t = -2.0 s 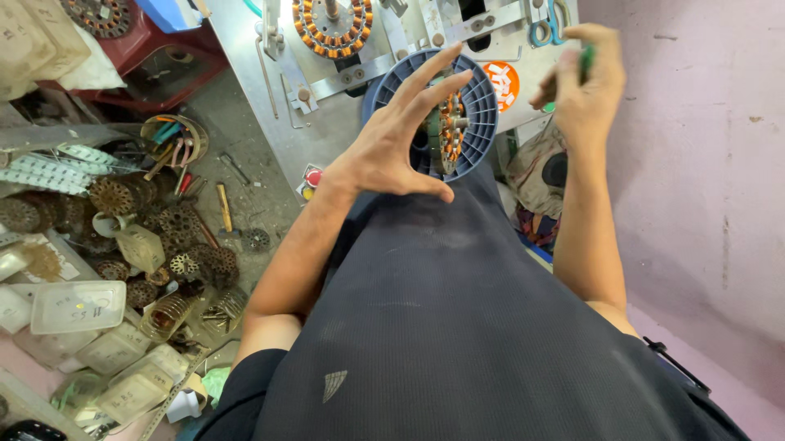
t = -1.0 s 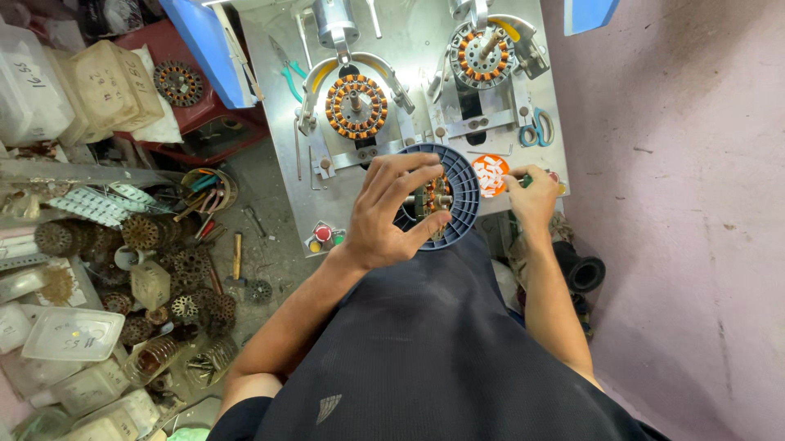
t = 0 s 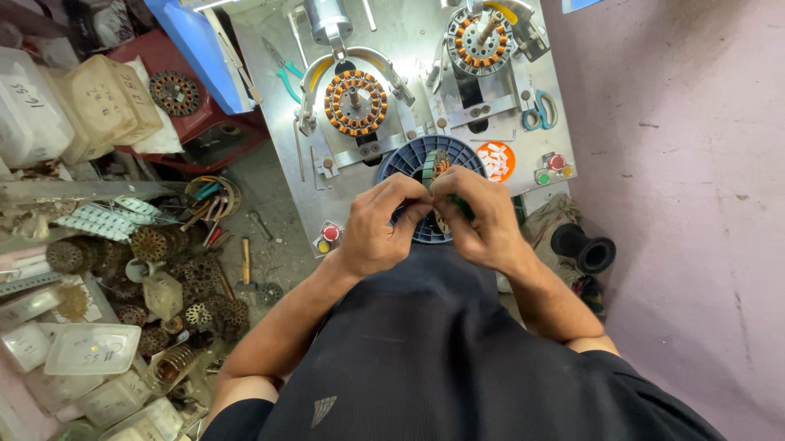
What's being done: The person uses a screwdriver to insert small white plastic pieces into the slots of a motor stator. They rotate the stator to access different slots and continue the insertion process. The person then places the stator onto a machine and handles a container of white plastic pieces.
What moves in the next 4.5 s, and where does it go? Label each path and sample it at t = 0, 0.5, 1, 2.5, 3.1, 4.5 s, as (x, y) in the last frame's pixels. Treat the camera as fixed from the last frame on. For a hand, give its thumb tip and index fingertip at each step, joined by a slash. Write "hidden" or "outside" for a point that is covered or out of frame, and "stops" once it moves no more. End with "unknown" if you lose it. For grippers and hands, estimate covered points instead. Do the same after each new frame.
motor stator with copper windings: (437, 179) (437, 179) (437, 179) (421, 195) (422, 181) (450, 187)
green-handled screwdriver: (461, 206) (474, 216) (478, 220) (468, 192) hidden (548, 186)
left hand: (427, 202)/(426, 195) (430, 207)/(427, 196) (408, 199)/(414, 164) (416, 209)/(428, 175) (413, 193)/(425, 162) (435, 195)/(449, 163)
right hand: (440, 201)/(439, 195) (441, 207)/(445, 195) (443, 202)/(449, 195) (440, 200)/(438, 189) (429, 194)/(435, 179) (557, 181)/(586, 175)

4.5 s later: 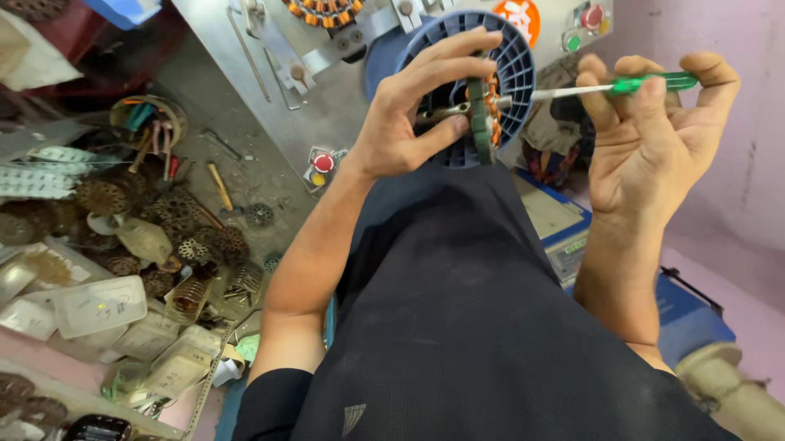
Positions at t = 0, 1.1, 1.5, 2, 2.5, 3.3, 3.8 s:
motor stator with copper windings: (483, 110) (496, 139) (512, 144) (506, 151) (524, 151) (549, 169) (658, 301)
green-handled screwdriver: (619, 87) (565, 195) (572, 161) (601, 134) (581, 147) (550, 47) (659, 179)
left hand: (459, 121)/(484, 77) (492, 169)/(506, 93) (495, 146)/(508, 103) (493, 142)/(505, 105) (487, 142)/(502, 96) (463, 121)/(477, 57) (596, 185)/(602, 158)
right hand: (639, 81)/(680, 63) (545, 178)/(639, 225) (542, 154)/(617, 161) (559, 125)/(672, 97) (552, 135)/(610, 120) (540, 44)/(547, 41) (611, 153)/(629, 150)

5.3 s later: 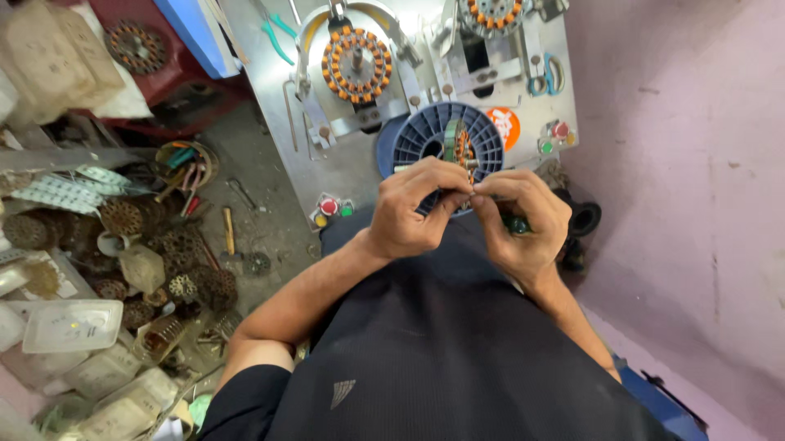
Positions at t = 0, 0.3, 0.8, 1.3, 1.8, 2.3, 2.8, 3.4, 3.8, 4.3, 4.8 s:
motor stator with copper windings: (459, 149) (442, 159) (430, 160) (418, 166) (403, 172) (406, 174) (436, 188) (461, 175) (458, 179) (452, 173) (448, 167)
green-handled screwdriver: (519, 224) (521, 224) (505, 223) (505, 194) (520, 161) (512, 173) (524, 166) (540, 192) (498, 225) (496, 178) (516, 161)
small white plastic piece: (473, 190) (478, 190) (469, 185) (464, 176) hidden hidden hidden hidden hidden hidden hidden
left hand: (464, 194)/(465, 187) (446, 185)/(460, 139) (453, 197)/(466, 166) (451, 189)/(462, 164) (450, 195)/(464, 158) (445, 191)/(453, 158) (444, 217)/(456, 141) (476, 223)/(469, 146) (452, 192)/(470, 154) (449, 189)/(465, 155) (450, 184)/(465, 158)
right hand: (476, 195)/(485, 188) (480, 192)/(488, 185) (473, 190)/(478, 185) (470, 189)/(470, 181) (473, 184)/(479, 173) (473, 192)/(476, 173) (493, 175)/(506, 141) (516, 185)/(582, 167) (479, 209)/(523, 232) (479, 180)/(510, 173) (492, 164)/(539, 136)

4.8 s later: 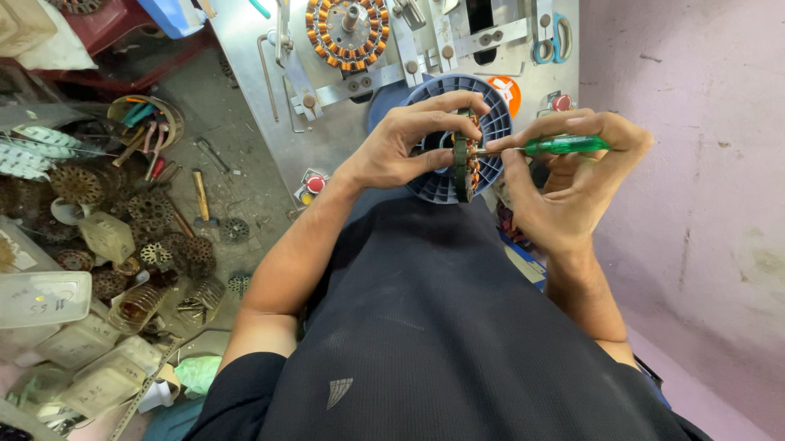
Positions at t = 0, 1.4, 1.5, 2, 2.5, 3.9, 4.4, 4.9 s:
motor stator with copper windings: (466, 154) (481, 133) (487, 133) (506, 170) (506, 170) (461, 155) (450, 157) (443, 164)
green-handled screwdriver: (543, 147) (518, 99) (523, 100) (581, 196) (534, 218) (503, 187) (534, 153) (538, 149)
small white plastic piece: hidden hidden hidden (528, 167) (500, 184) (478, 161) (481, 160) (486, 164)
left hand: (459, 164)/(478, 134) (445, 113)/(465, 70) (451, 114)/(470, 74) (526, 166)/(527, 154) (485, 195)/(495, 195) (463, 163)/(481, 134) (459, 173)/(477, 131) (462, 173)/(483, 131)
right hand: (512, 147)/(577, 122) (506, 94)/(512, 92) (512, 94)/(516, 92) (533, 164)/(549, 156) (502, 188)/(508, 188) (486, 166)/(484, 159) (487, 167)/(492, 153) (493, 167)/(501, 147)

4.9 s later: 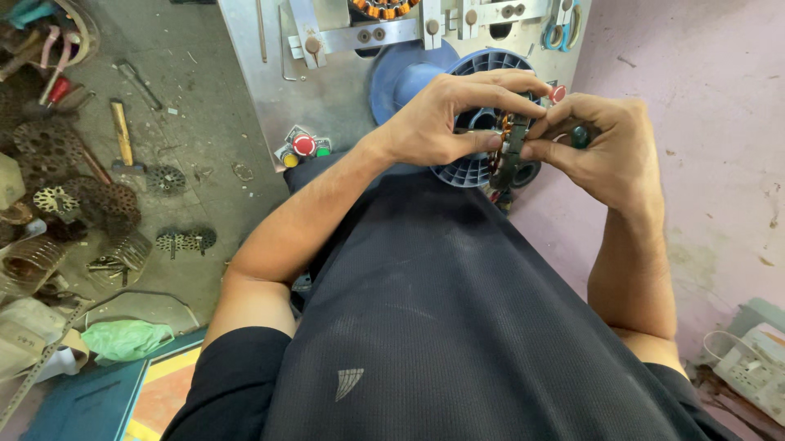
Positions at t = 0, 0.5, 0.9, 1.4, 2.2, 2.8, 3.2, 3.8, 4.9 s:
motor stator with copper windings: (509, 141) (515, 134) (529, 121) (562, 125) (566, 134) (534, 137) (525, 136) (519, 133) (518, 136)
green-handled screwdriver: (579, 136) (580, 141) (598, 152) (636, 158) (637, 89) (570, 191) (575, 173) (564, 147) (653, 120)
left hand: (504, 151)/(542, 110) (489, 133)/(524, 81) (514, 173)/(542, 93) (511, 145)/(554, 87) (524, 140)/(549, 99) (515, 147)/(534, 104) (505, 144)/(528, 104) (501, 141)/(524, 98) (486, 133)/(524, 96)
right hand: (527, 149)/(540, 130) (549, 142)/(580, 100) (588, 147)/(658, 139) (619, 146)/(704, 154) (665, 76)/(670, 66) (543, 172)/(614, 214) (548, 158)/(613, 184) (537, 146)/(603, 147) (577, 125)/(597, 118)

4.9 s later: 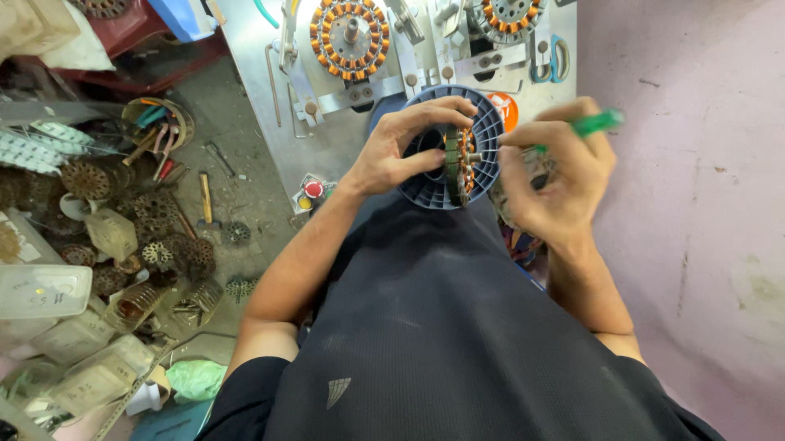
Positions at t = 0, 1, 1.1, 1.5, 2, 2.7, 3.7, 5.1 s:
motor stator with copper windings: (460, 162) (468, 161) (466, 161) (459, 150) (468, 145) (479, 163) (470, 164) (453, 162)
green-handled screwdriver: (570, 132) (588, 93) (571, 109) (515, 117) (525, 114) (546, 229) (529, 211) (536, 164)
small white plastic piece: hidden hidden hidden hidden hidden (508, 186) (484, 173) (474, 173)
left hand: (438, 163)/(464, 126) (446, 163)/(473, 119) (438, 163)/(465, 127) (433, 143)/(458, 104) (435, 136)/(453, 101) (500, 187)/(504, 177) (461, 178)/(480, 139) (453, 180)/(468, 142)
right hand: (505, 145)/(510, 136) (577, 90)/(588, 58) (562, 99)/(559, 86) (505, 115)/(511, 107) (514, 107)/(519, 105) (520, 180)/(518, 182) (487, 179)/(496, 172) (483, 175)/(485, 163)

